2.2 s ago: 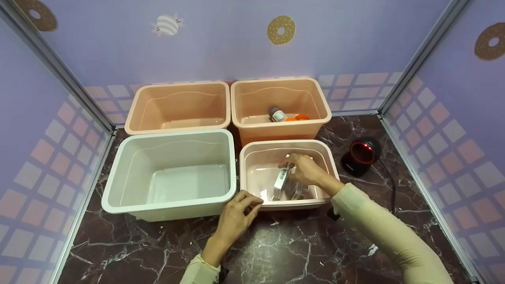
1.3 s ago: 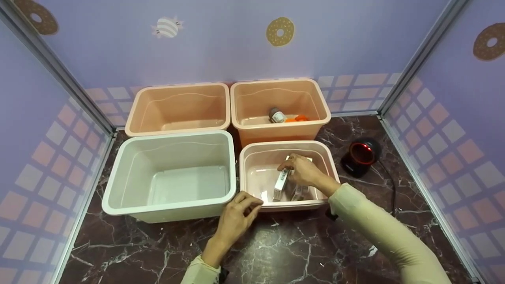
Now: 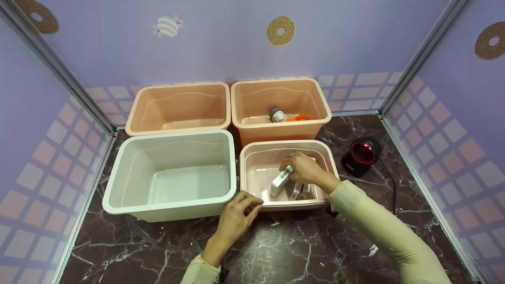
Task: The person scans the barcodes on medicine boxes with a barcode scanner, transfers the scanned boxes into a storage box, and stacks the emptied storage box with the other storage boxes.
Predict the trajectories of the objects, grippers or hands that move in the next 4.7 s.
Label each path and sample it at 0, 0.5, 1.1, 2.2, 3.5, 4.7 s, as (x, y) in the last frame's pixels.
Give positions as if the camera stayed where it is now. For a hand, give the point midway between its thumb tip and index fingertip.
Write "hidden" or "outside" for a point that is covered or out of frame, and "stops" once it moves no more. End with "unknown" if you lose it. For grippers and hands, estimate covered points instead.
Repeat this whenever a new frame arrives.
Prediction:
white and blue medicine box: (281, 181) (279, 177) (279, 167) (289, 157) (305, 153) (319, 149)
right hand: (284, 170) (285, 168) (285, 161) (294, 153) (313, 146) (326, 144)

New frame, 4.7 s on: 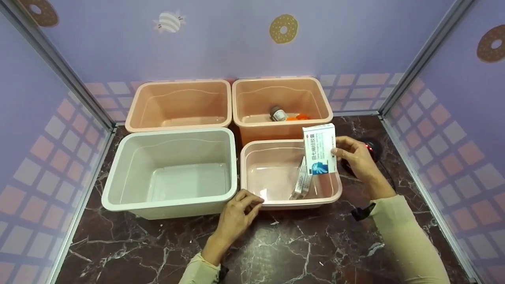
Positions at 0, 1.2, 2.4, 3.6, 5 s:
white and blue medicine box: (320, 149) (341, 152) (360, 157) (358, 165) (358, 172)
right hand: (328, 144) (350, 148) (369, 154) (362, 167) (359, 174)

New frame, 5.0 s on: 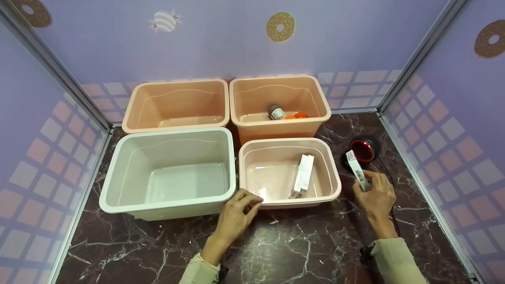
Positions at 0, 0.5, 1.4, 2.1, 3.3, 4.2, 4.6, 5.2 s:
white and blue medicine box: (357, 170) (359, 169) (356, 163) (356, 155) (337, 144) (306, 139) (296, 134) (284, 128)
right hand: (358, 172) (361, 172) (359, 165) (360, 155) (343, 141) (313, 135) (303, 129) (291, 122)

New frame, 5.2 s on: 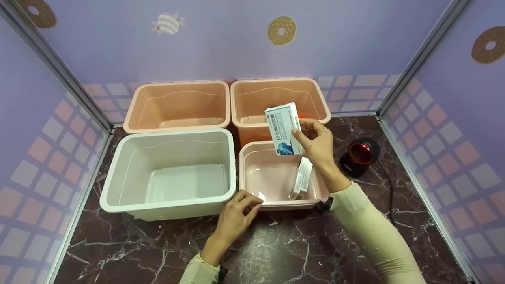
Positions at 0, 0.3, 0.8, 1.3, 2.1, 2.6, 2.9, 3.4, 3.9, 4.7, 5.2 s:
white and blue medicine box: (285, 129) (281, 126) (272, 121) (260, 117) (244, 111) (238, 107) (234, 105) (230, 103) (227, 103) (225, 105) (223, 107)
right hand: (292, 124) (288, 120) (278, 115) (266, 111) (251, 106) (245, 103) (241, 102) (236, 100) (232, 101) (228, 101) (227, 103)

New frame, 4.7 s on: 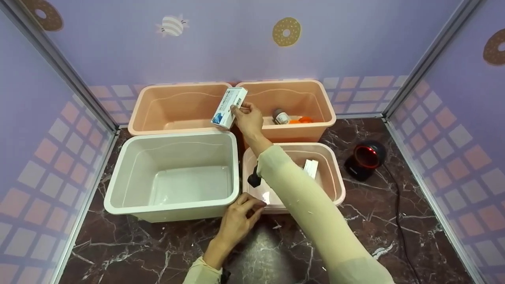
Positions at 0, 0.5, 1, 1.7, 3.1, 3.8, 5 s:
white and blue medicine box: (229, 107) (227, 109) (215, 115) hidden hidden hidden hidden
right hand: (232, 103) (230, 105) (231, 105) (231, 108) (237, 117) (250, 122) (270, 136)

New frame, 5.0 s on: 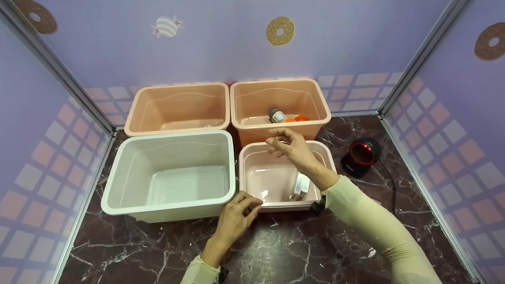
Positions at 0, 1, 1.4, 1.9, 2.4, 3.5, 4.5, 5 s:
slim white medicine box: (298, 184) (298, 184) (298, 184) (298, 184) (298, 184) (299, 178) (297, 177) (293, 171)
right hand: (265, 134) (284, 151) (289, 159) (292, 166) (295, 172) (293, 173) (296, 172) (292, 169)

